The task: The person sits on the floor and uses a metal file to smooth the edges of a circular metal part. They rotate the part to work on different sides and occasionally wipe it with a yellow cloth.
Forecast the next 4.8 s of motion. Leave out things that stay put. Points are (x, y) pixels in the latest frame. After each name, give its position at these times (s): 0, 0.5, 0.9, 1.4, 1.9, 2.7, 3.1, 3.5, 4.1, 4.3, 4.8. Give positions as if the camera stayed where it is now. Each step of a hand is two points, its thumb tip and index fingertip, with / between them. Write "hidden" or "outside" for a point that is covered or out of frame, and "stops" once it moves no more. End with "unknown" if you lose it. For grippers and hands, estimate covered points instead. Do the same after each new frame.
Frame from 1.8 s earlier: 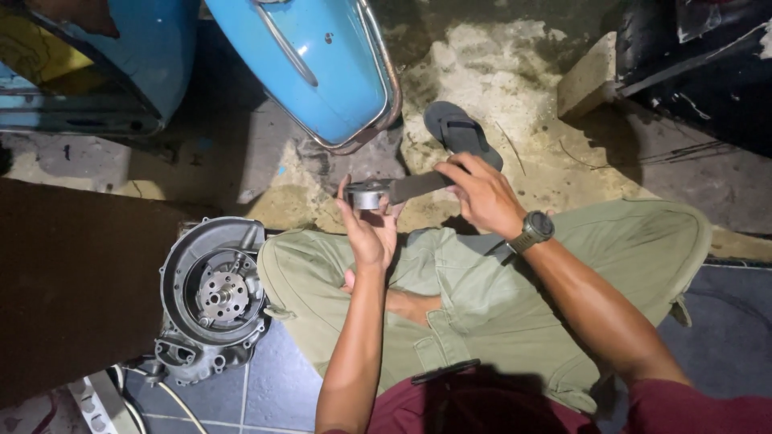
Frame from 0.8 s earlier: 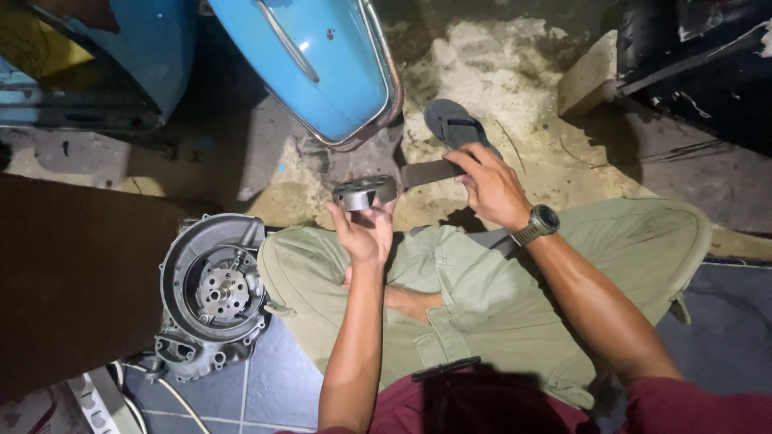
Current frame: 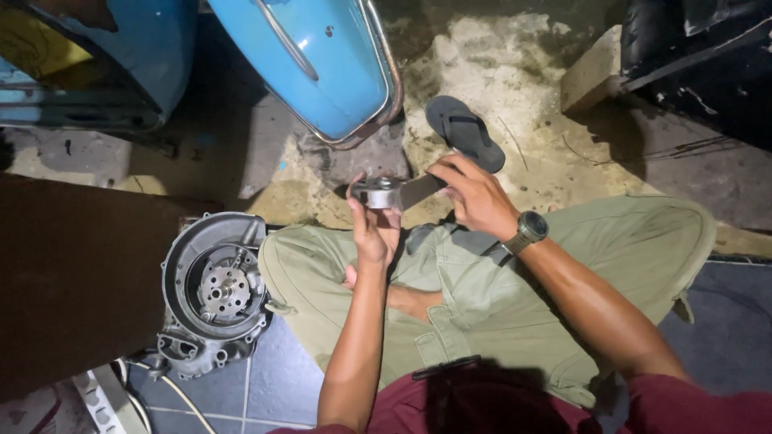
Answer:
round perforated metal part: (380, 193) (373, 192) (375, 193) (373, 191) (373, 191) (375, 193) (372, 192) (366, 193) stops
flat metal file: (426, 187) (422, 183) (426, 186) (422, 185) (430, 177) (439, 169) (426, 179) (409, 190) (410, 184) (404, 192) (418, 175)
left hand: (347, 202)/(358, 177) (342, 201)/(351, 177) (344, 201)/(351, 176) (379, 197)/(347, 179) (380, 202)/(345, 181) (377, 205)/(342, 181) (385, 203)/(348, 185) (385, 200)/(346, 189) (381, 201)/(343, 191) (378, 201)/(342, 190) (359, 203)/(334, 192)
right hand: (440, 184)/(430, 169) (434, 190)/(424, 169) (441, 187)/(430, 169) (438, 183)/(428, 168) (449, 177)/(438, 162) (455, 173)/(443, 153) (446, 180)/(434, 161) (431, 211)/(417, 179) (428, 214)/(417, 179) (423, 222)/(412, 187) (436, 203)/(427, 167)

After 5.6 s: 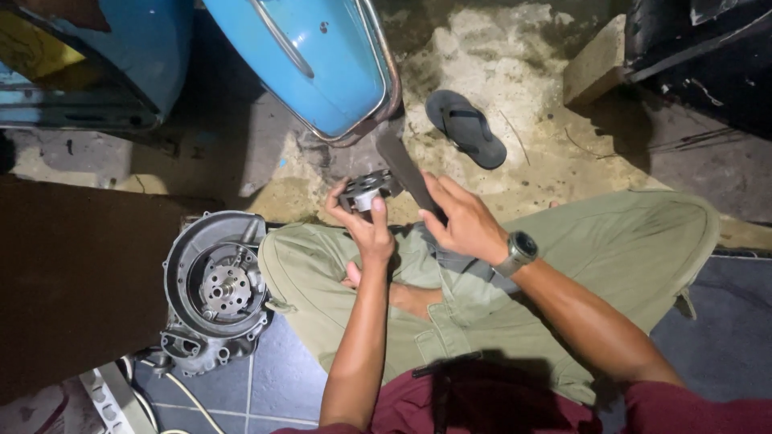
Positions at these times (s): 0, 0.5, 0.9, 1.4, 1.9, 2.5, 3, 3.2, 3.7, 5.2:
flat metal file: (409, 176) (403, 188) (405, 177) (399, 188) (406, 175) (403, 176) (396, 186) (403, 175) (393, 188) (393, 192)
left hand: (381, 198)/(345, 186) (371, 193)/(337, 184) (385, 193)/(343, 183) (374, 191)/(336, 183) (384, 194)/(343, 182) (376, 195)/(340, 179) (369, 197)/(336, 181) stops
right hand: (422, 214)/(418, 173) (418, 226)/(410, 184) (418, 221)/(413, 178) (416, 228)/(407, 185) (417, 216)/(414, 172) (416, 217)/(411, 176) (411, 228)/(406, 185) (417, 219)/(412, 175) (409, 232)/(403, 187) (408, 234)/(403, 192)

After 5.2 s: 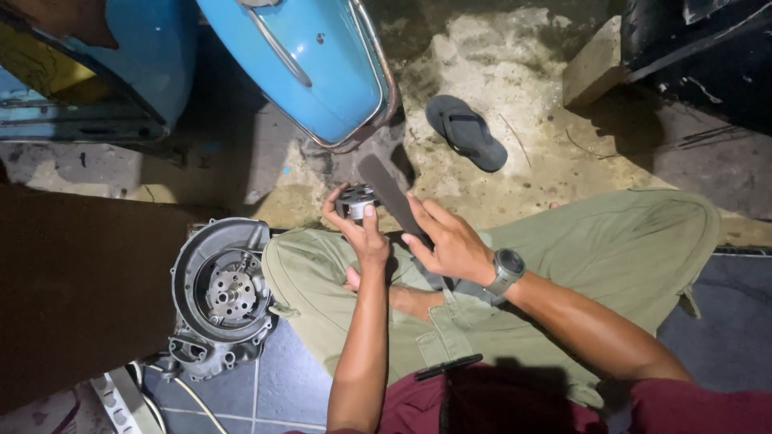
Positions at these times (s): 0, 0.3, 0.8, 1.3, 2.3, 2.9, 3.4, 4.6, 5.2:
flat metal file: (391, 197) (393, 194) (395, 180) (388, 191) (389, 194) (385, 199) (395, 184) stops
right hand: (407, 239)/(401, 197) (407, 235)/(403, 191) (408, 221)/(407, 178) (403, 233)/(399, 189) (405, 233)/(400, 189) (403, 238)/(398, 195) (408, 227)/(406, 183) (403, 235)/(400, 191) (406, 234)/(403, 191)

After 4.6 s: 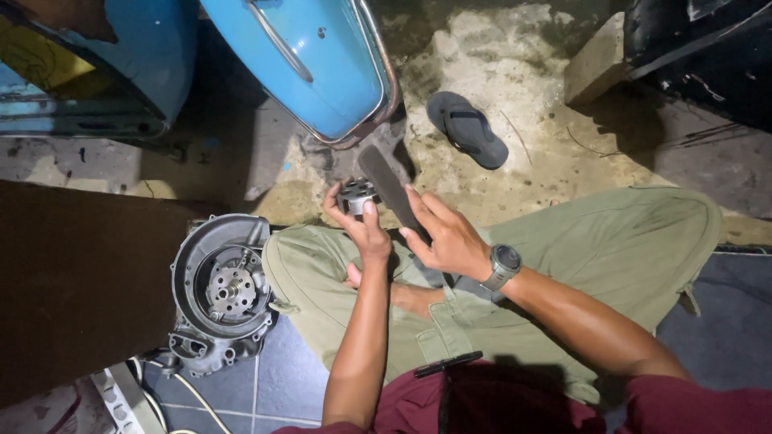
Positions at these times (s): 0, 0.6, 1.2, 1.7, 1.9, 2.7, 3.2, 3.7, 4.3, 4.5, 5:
round perforated metal part: (359, 197) (357, 196) (358, 196) (355, 193) (357, 187) (381, 199) (355, 163) (333, 159) (340, 164) (354, 171) (409, 188)
flat metal file: (391, 188) (394, 185) (397, 184) (417, 160) (418, 157) (441, 173) (429, 157) (381, 150) (389, 154) (401, 173) (458, 183)
left hand: (368, 203)/(336, 185) (363, 204)/(334, 187) (355, 206)/(329, 190) (326, 197)/(330, 183) (314, 197)/(342, 181) (353, 215)/(369, 172) (332, 183)/(326, 140) (359, 201)/(315, 118) (353, 201)/(335, 122) (373, 208)/(352, 125) (429, 212)/(413, 138)
right hand: (404, 231)/(400, 186) (406, 230)/(403, 187) (410, 227)/(406, 183) (425, 207)/(424, 162) (428, 206)/(425, 160) (453, 219)/(452, 171) (446, 210)/(443, 159) (394, 185)/(382, 148) (404, 181)/(389, 146) (422, 190)/(408, 154) (488, 214)/(476, 172)

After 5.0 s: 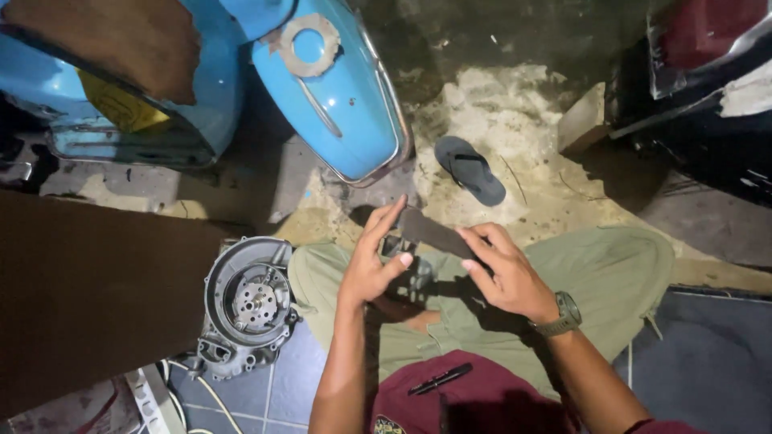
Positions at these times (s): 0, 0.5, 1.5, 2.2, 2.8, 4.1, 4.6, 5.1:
round perforated metal part: (399, 239) (411, 245) (370, 260) (399, 264) (412, 260) (388, 260) (401, 269) (401, 280)
flat metal file: (440, 236) (456, 237) (406, 239) (428, 251) (446, 241) (427, 245) (444, 252) (447, 262)
left hand: (414, 260)/(405, 199) (416, 268)/(416, 219) (375, 276)/(381, 233) (406, 276)/(412, 236) (419, 275)/(428, 235) (397, 281)/(406, 240) (405, 296)/(413, 251) (410, 303)/(420, 252)
right hand: (463, 264)/(455, 229) (479, 269)/(475, 234) (441, 257)/(424, 230) (460, 262)/(443, 236) (481, 257)/(466, 231) (462, 270)/(445, 236) (482, 282)/(464, 246) (482, 293)/(466, 257)

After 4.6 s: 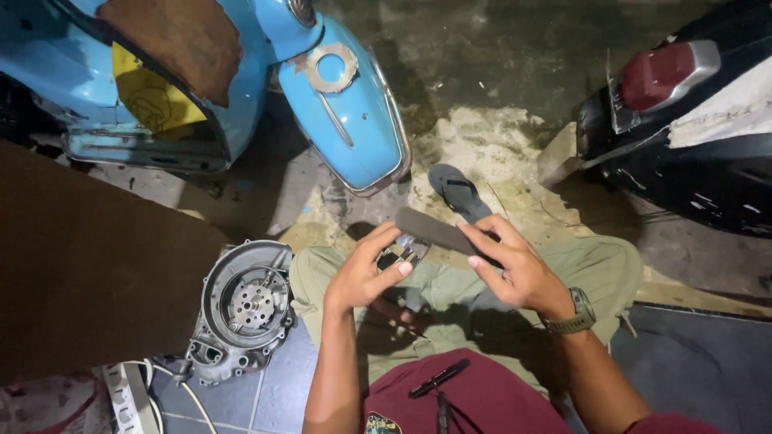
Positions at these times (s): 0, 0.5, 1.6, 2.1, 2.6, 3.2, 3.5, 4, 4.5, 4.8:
round perforated metal part: (403, 247) (403, 255) (404, 258) (407, 249) (398, 235) (394, 233) (395, 247) (395, 249) (396, 249) (380, 234)
flat metal file: (440, 234) (443, 243) (437, 247) (440, 241) (430, 222) (417, 227) (418, 228) (414, 234) (413, 220) (390, 241)
left hand: (407, 269)/(413, 233) (411, 275)/(420, 232) (417, 276)/(420, 235) (426, 280)/(405, 209) (420, 267)/(382, 199) (420, 265)/(380, 198) (408, 278)/(388, 209) (379, 250)/(395, 207) (357, 250)/(394, 232) (336, 231)/(369, 213)
right hand: (473, 260)/(458, 228) (473, 269)/(459, 237) (471, 276)/(458, 245) (468, 268)/(455, 237) (447, 262)/(442, 227) (439, 262)/(434, 229) (438, 258)/(431, 226) (433, 263)/(425, 230) (431, 251)/(428, 218) (408, 261)/(404, 232)

